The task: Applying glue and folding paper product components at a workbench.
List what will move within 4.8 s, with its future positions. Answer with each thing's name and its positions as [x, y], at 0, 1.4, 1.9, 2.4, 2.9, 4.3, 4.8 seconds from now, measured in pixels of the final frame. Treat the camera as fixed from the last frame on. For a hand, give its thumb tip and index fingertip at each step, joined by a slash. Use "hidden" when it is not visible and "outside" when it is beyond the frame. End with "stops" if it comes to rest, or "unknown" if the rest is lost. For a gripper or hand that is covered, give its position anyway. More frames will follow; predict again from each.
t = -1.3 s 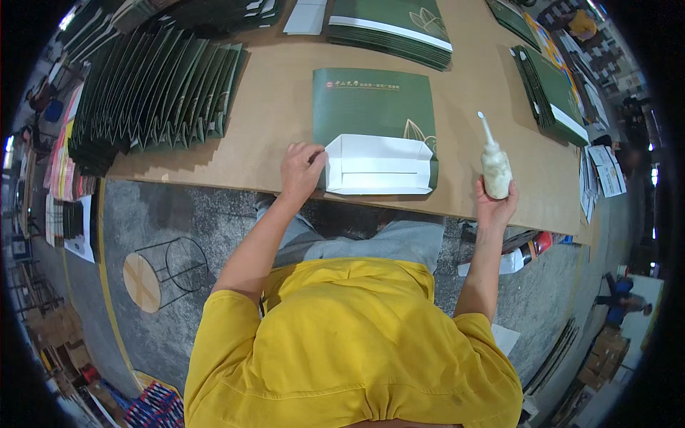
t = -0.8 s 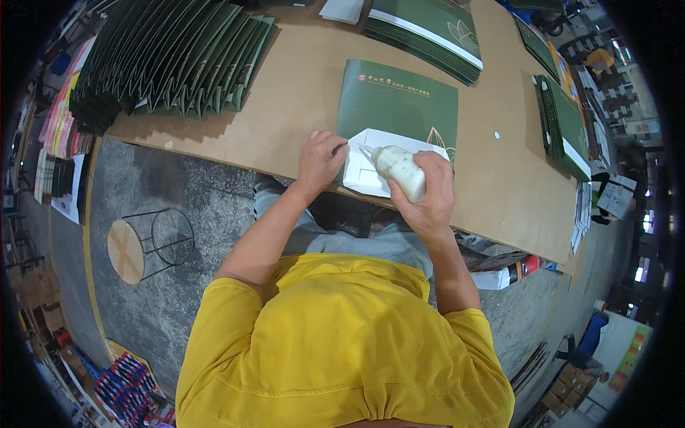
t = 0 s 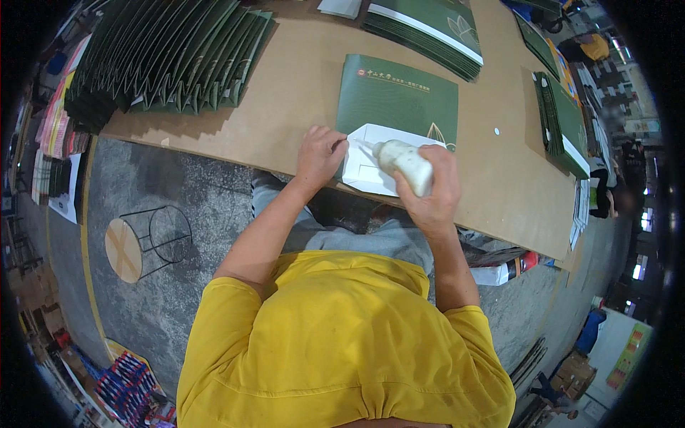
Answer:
white glue bottle: [401, 164] [422, 188] [386, 183] [401, 199] [426, 210] [470, 218] [511, 216]
green paper bag: [397, 121] [401, 128] [398, 128] [397, 129] [399, 133] stops
left hand: [345, 143]/[343, 138] [328, 170]/[333, 154] [328, 174]/[335, 156] [326, 172]/[333, 155] [322, 171]/[329, 154] [320, 169]/[325, 153] [318, 162]/[323, 147]
right hand: [400, 174]/[417, 151] [425, 199]/[446, 168] [387, 190]/[400, 159] [401, 206]/[414, 179] [425, 216]/[440, 191] [468, 221]/[487, 205] [528, 225]/[518, 210]

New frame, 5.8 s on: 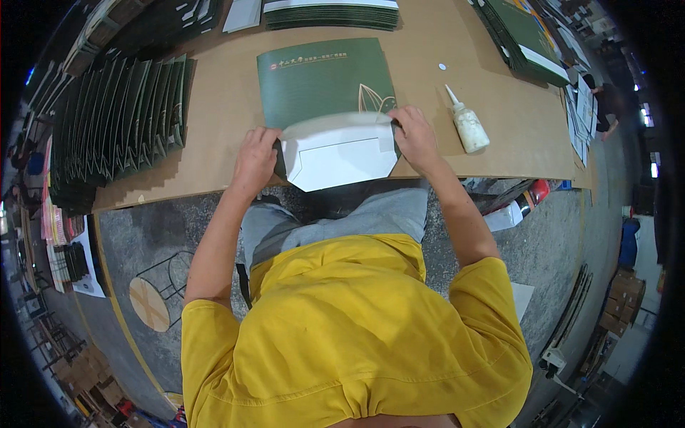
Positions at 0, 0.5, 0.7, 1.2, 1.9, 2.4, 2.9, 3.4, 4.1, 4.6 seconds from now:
green paper bag: [330, 110] [325, 103] [325, 104] [323, 99] [261, 84] [176, 106] stops
green paper bag: [275, 6] [275, 6] [275, 6] [275, 6] [275, 6] [275, 6] outside [292, 118] [330, 145] [330, 139]
left hand: [270, 152]/[277, 129] [295, 171]/[285, 153] [299, 157]/[285, 155] [302, 149]/[286, 146] [174, 110]/[172, 97] [174, 127]/[170, 111] [210, 146]/[206, 129] [277, 97]/[271, 90] [261, 83]/[260, 86] [215, 79]/[231, 76]
right hand: [399, 130]/[390, 112] [382, 156]/[388, 134] [376, 143]/[389, 136] [374, 133]/[397, 110] [311, 110]/[326, 80] [193, 128]/[207, 116] [348, 71]/[340, 52] [347, 167]/[356, 132] [365, 144]/[381, 109] [329, 150]/[348, 102]

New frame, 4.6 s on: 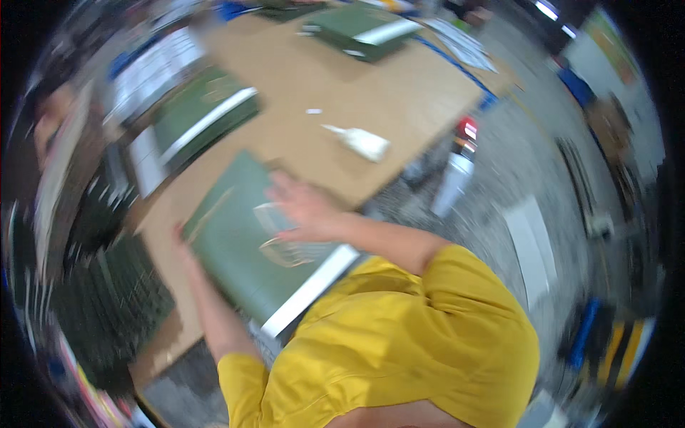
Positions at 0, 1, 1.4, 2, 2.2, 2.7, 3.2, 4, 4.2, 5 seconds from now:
green paper bag: [262, 238] [270, 242] [269, 251] [275, 215] [274, 217] [283, 226] [271, 225] [262, 220] [263, 221] [267, 218]
left hand: [163, 231]/[174, 222] [181, 230]/[174, 230] [223, 264]/[205, 259] [200, 226]/[206, 234] [202, 226]/[208, 233] [223, 222]/[206, 209] [218, 211]/[198, 201] [257, 265]/[232, 250] [246, 294]/[237, 275] [249, 296]/[243, 278]
right hand: [277, 238]/[266, 193] [285, 230]/[272, 186] [282, 239]/[267, 199] [268, 155]/[286, 154] [270, 153]/[283, 156] [255, 178]/[259, 154] [292, 232]/[289, 192] [295, 214]/[289, 188] [330, 204]/[311, 198] [340, 208]/[323, 210]

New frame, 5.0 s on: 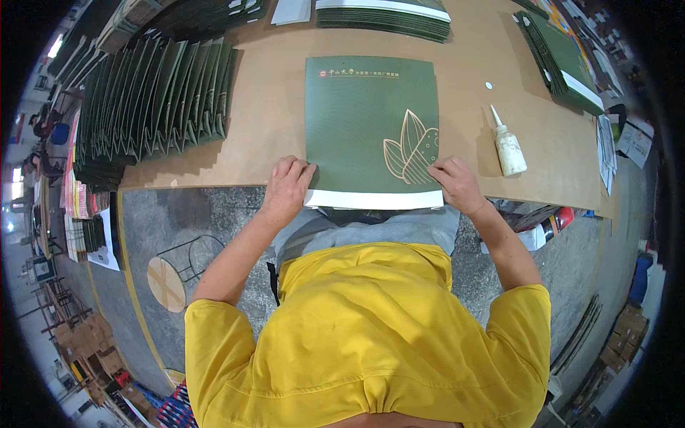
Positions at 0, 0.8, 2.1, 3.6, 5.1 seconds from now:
green paper bag: [372, 132] [370, 131] [369, 116] stops
left hand: [302, 184]/[311, 165] [297, 175]/[305, 163] [294, 165]/[298, 157] [309, 156]/[305, 147] [424, 168]/[432, 154]
right hand: [443, 179]/[430, 168] [440, 177]/[428, 171] [322, 161]/[324, 161] [435, 161]/[434, 165] [443, 150]/[447, 155]

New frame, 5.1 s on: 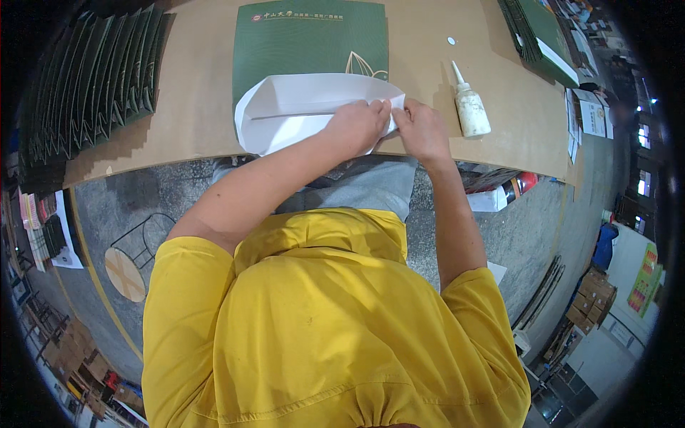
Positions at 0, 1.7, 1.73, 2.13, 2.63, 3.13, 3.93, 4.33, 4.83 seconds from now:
left hand: [374, 127]/[383, 112] [285, 101]/[268, 71] [284, 100]/[268, 71] [252, 92]/[249, 67] [251, 101]/[247, 89] [285, 98]/[288, 88] [252, 156]/[265, 132] [261, 151]/[262, 144] [268, 125]/[270, 107]
right hand: [396, 107]/[400, 113] [358, 100]/[369, 76] [367, 96]/[376, 76] [367, 89]/[368, 67] [375, 92]/[375, 85] [342, 95]/[336, 88] [369, 155]/[354, 124] [369, 152]/[367, 136] [352, 110]/[353, 100]

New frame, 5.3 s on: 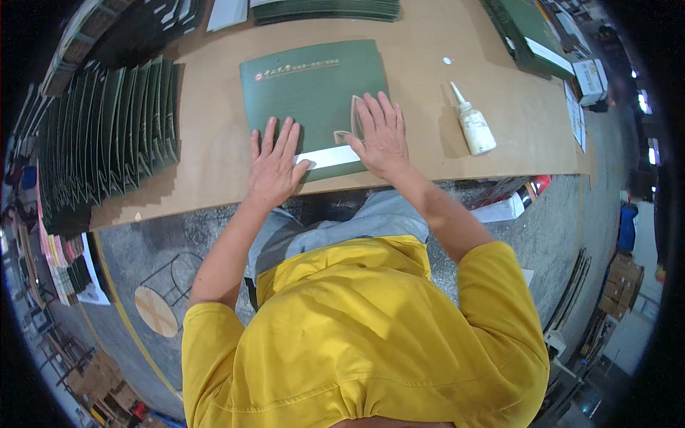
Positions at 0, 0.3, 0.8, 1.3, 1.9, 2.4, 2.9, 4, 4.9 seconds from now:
white glue bottle: [475, 127] [475, 124] [428, 122] [295, 163] [356, 143] [428, 150] [452, 153] [312, 185] [363, 193]
left hand: [308, 161]/[295, 124] [258, 163]/[258, 147] [274, 144]/[271, 139] [281, 144]/[279, 140] [280, 141]/[278, 137] [273, 143]/[270, 139] [270, 161]/[264, 144] [283, 176]/[280, 161] [278, 178]/[275, 161]
right hand: [347, 140]/[359, 105] [461, 132]/[487, 115] [452, 127]/[443, 108] [324, 164]/[310, 139] [368, 148]/[386, 116] [431, 154]/[448, 134] [459, 159]/[478, 135] [326, 184]/[323, 153] [374, 192]/[375, 166]

